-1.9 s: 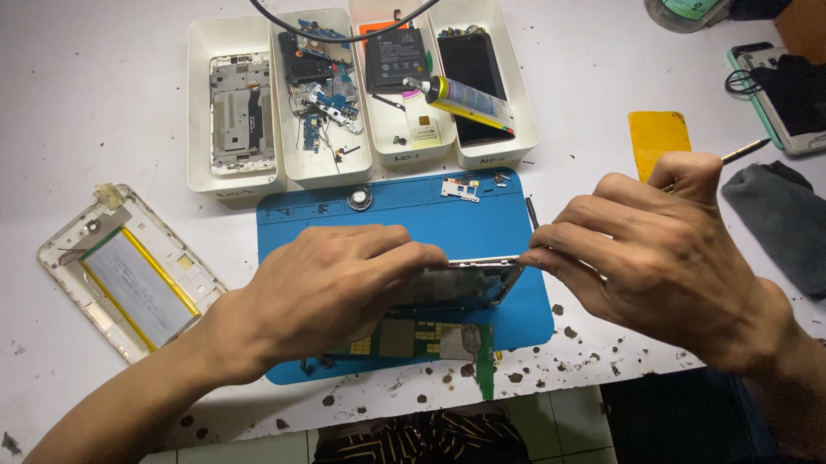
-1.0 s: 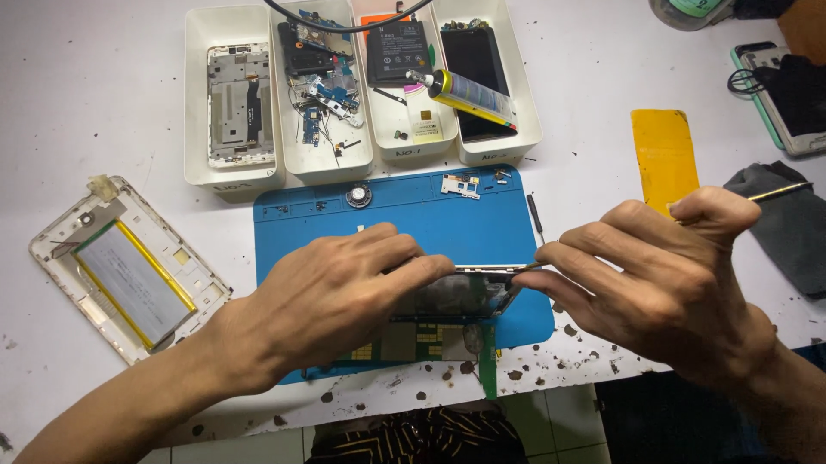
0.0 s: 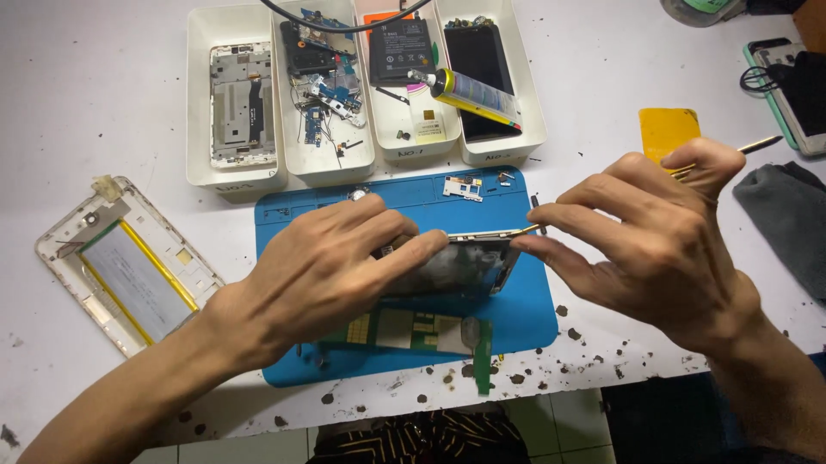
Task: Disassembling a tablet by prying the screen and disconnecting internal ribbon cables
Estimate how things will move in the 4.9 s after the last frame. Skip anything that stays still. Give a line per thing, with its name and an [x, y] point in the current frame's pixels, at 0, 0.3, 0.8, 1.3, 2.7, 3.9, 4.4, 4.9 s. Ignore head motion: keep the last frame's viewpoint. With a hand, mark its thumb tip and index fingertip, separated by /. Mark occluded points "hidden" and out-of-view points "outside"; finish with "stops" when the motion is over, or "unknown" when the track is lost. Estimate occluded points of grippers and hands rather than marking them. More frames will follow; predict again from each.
long brass double-ended pry tool: [671, 177] [674, 173] [678, 219] [675, 275] [666, 248] [682, 235] [670, 255] [671, 257]
left hand: [407, 234]/[433, 235] [392, 244]/[426, 231] [386, 288]/[458, 240] [386, 298]/[461, 257] [384, 289]/[460, 252] [379, 295]/[458, 257] [381, 298]/[460, 262] [390, 304]/[461, 263]
right hand: [504, 237]/[534, 218] [512, 221]/[533, 215] [490, 252]/[548, 228] [494, 268]/[535, 250] [500, 255]/[531, 246] [495, 262]/[568, 264] [551, 241]/[579, 284] [527, 249]/[577, 296]

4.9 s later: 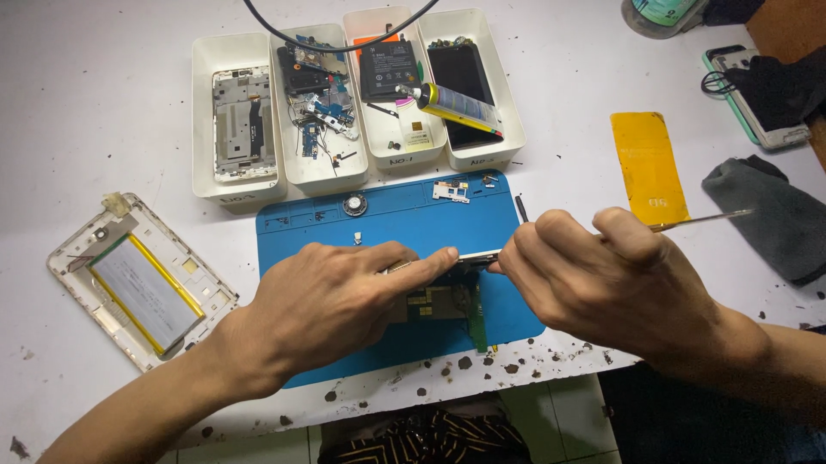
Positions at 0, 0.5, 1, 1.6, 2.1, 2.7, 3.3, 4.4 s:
long brass double-ended pry tool: [632, 233] [622, 282] [627, 258] [631, 247] [630, 253] [634, 227] [641, 232] hidden
small black screwdriver: [521, 211] [521, 211] [592, 253] [536, 289] [521, 289] [526, 264] [512, 223] [520, 250]
left hand: [387, 297]/[451, 254] [375, 295]/[453, 269] [375, 288]/[449, 260] stops
right hand: [509, 235]/[556, 276] [526, 230]/[530, 183] [601, 262]/[600, 250] [545, 307]/[568, 300] [524, 317]/[537, 302] [525, 266]/[553, 236] [506, 231]/[525, 193] [511, 257]/[534, 237]

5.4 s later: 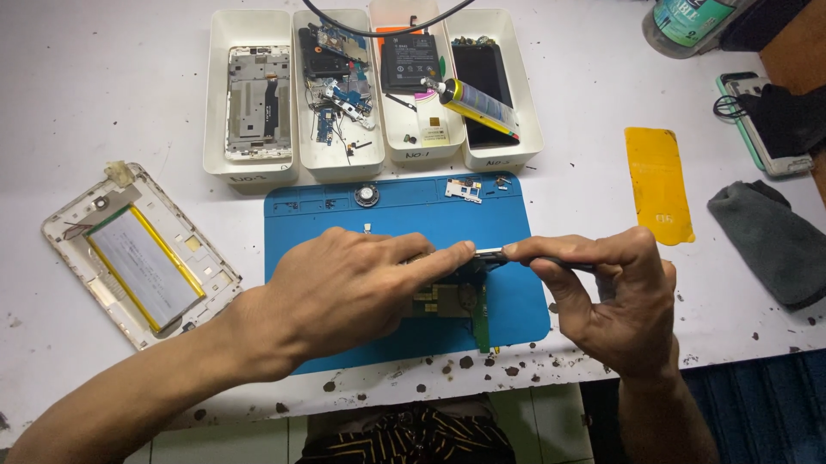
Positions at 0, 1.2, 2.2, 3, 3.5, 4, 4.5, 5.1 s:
white-framed tablet screen assembly with ribbon cable: [430, 264] [432, 261] [410, 255] stops
long brass double-ended pry tool: hidden hidden [568, 244] [586, 244] [592, 245] [647, 277] [642, 266] [632, 217]
small black screwdriver: [558, 263] [548, 248] [521, 216] [505, 221] [507, 217] stops
left hand: [392, 279]/[466, 247] [391, 273]/[466, 240] [403, 251]/[413, 218] [404, 220]/[418, 192] stops
right hand: [535, 274]/[569, 249] [516, 263]/[531, 234] [499, 238]/[497, 220] [552, 287]/[539, 256] [585, 243]/[575, 241] [641, 271]/[650, 270] [605, 262]/[611, 251] [565, 215]/[586, 212]

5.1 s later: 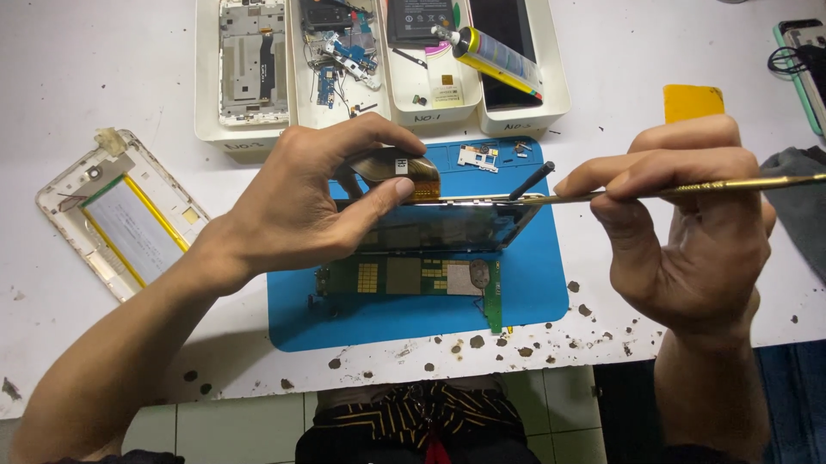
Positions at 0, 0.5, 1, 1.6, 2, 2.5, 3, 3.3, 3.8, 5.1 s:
white-framed tablet screen assembly with ribbon cable: [421, 227] [421, 228] [420, 230] [409, 239] [403, 240] [422, 235] [425, 232] [422, 234] [422, 232] [422, 223]
long brass double-ended pry tool: [684, 189] [685, 188] [647, 82] [620, 90] [603, 134] [646, 123] [639, 101] [641, 111] [586, 109] [668, 104]
left hand: [410, 189]/[422, 156] [409, 192]/[422, 160] [408, 191]/[420, 161] [404, 197]/[418, 105] [363, 192]/[346, 72] [381, 250]/[409, 170] [404, 202]/[363, 246] [405, 202]/[396, 227] [404, 202]/[412, 210] [397, 206]/[344, 242]
right hand: [599, 187]/[626, 183] [586, 190]/[613, 176] [565, 143]/[556, 121] [548, 146]/[541, 140] [566, 155]/[561, 145] [547, 179]/[527, 180] [545, 167]/[531, 162] [538, 174]/[529, 171] [515, 171]/[508, 167] [560, 159]/[548, 152]

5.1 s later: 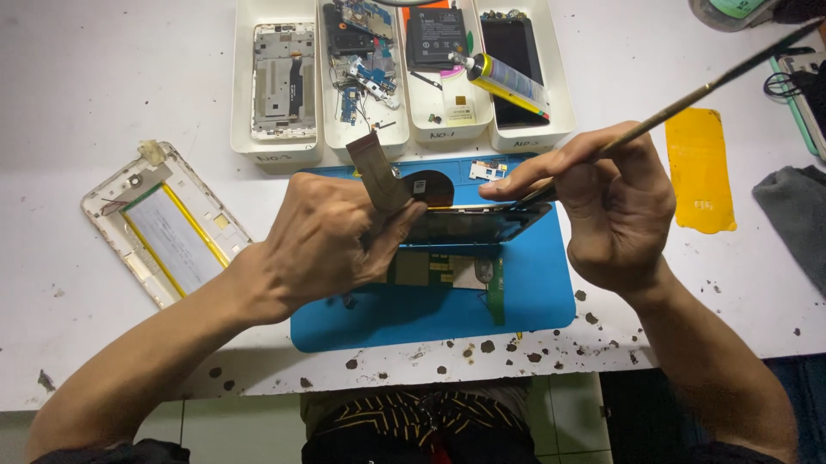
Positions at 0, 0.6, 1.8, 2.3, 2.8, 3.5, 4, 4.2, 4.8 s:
long brass double-ended pry tool: [658, 119] [612, 122] [630, 119] [623, 110] [629, 116] [685, 184] [666, 184] [656, 181] [653, 150]
small black screwdriver: [537, 196] [522, 186] hidden hidden hidden hidden hidden hidden hidden
left hand: [416, 210]/[367, 242] [418, 190]/[400, 209] [417, 192]/[416, 190] [417, 191]/[417, 198] [417, 193]/[413, 204] [417, 188]/[416, 196] [417, 189]/[412, 202] stops
right hand: [565, 166]/[554, 160] [537, 165]/[528, 157] [566, 140]/[527, 161] [563, 136]/[524, 159] [566, 136]/[529, 160] [575, 200]/[541, 190] [550, 195]/[530, 198] [542, 194]/[523, 190] [545, 181]/[523, 177]

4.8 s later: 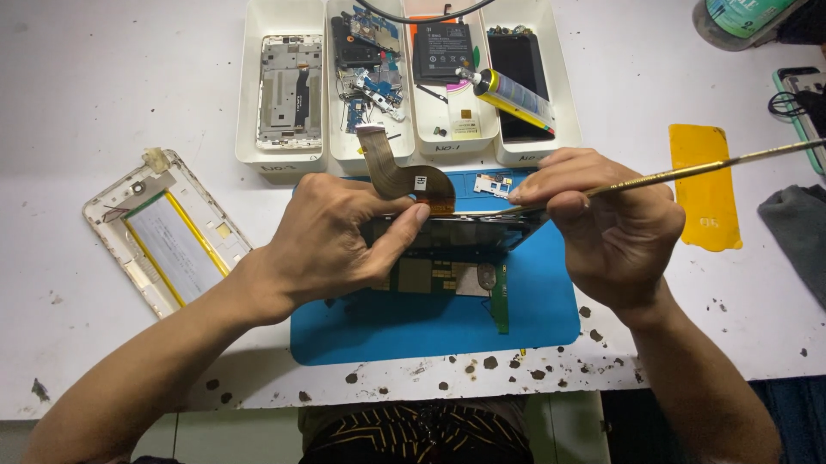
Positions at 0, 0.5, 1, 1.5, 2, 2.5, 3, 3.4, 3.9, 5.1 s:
white-framed tablet screen assembly with ribbon cable: [435, 233] [434, 235] [431, 239] [433, 242] [433, 245] [435, 263] [436, 264] [434, 256] [422, 258] [422, 270]
long brass double-ended pry tool: [665, 177] [638, 151] [594, 133] [578, 120] [588, 144] [602, 206] [605, 217] [609, 234] [557, 363] [544, 331]
small black screwdriver: hidden hidden [517, 223] [517, 224] [521, 238] [545, 253] [570, 268] [566, 258] hidden hidden
left hand: [422, 210]/[418, 220] [420, 212]/[428, 213] [422, 217]/[430, 216] [421, 221]/[424, 218] [421, 232]/[431, 232] [420, 257]/[426, 256] [421, 259]/[416, 270] [414, 248]/[404, 269] [420, 292]/[405, 289] [318, 308]/[329, 261]
right hand: [555, 205]/[531, 199] [548, 181]/[523, 189] [510, 175]/[496, 189] [514, 161]/[495, 178] [515, 185]/[503, 202] [513, 236]/[491, 246] [517, 241]/[494, 251] [515, 248]/[496, 246] [489, 359]/[480, 325] [521, 343]/[499, 308]

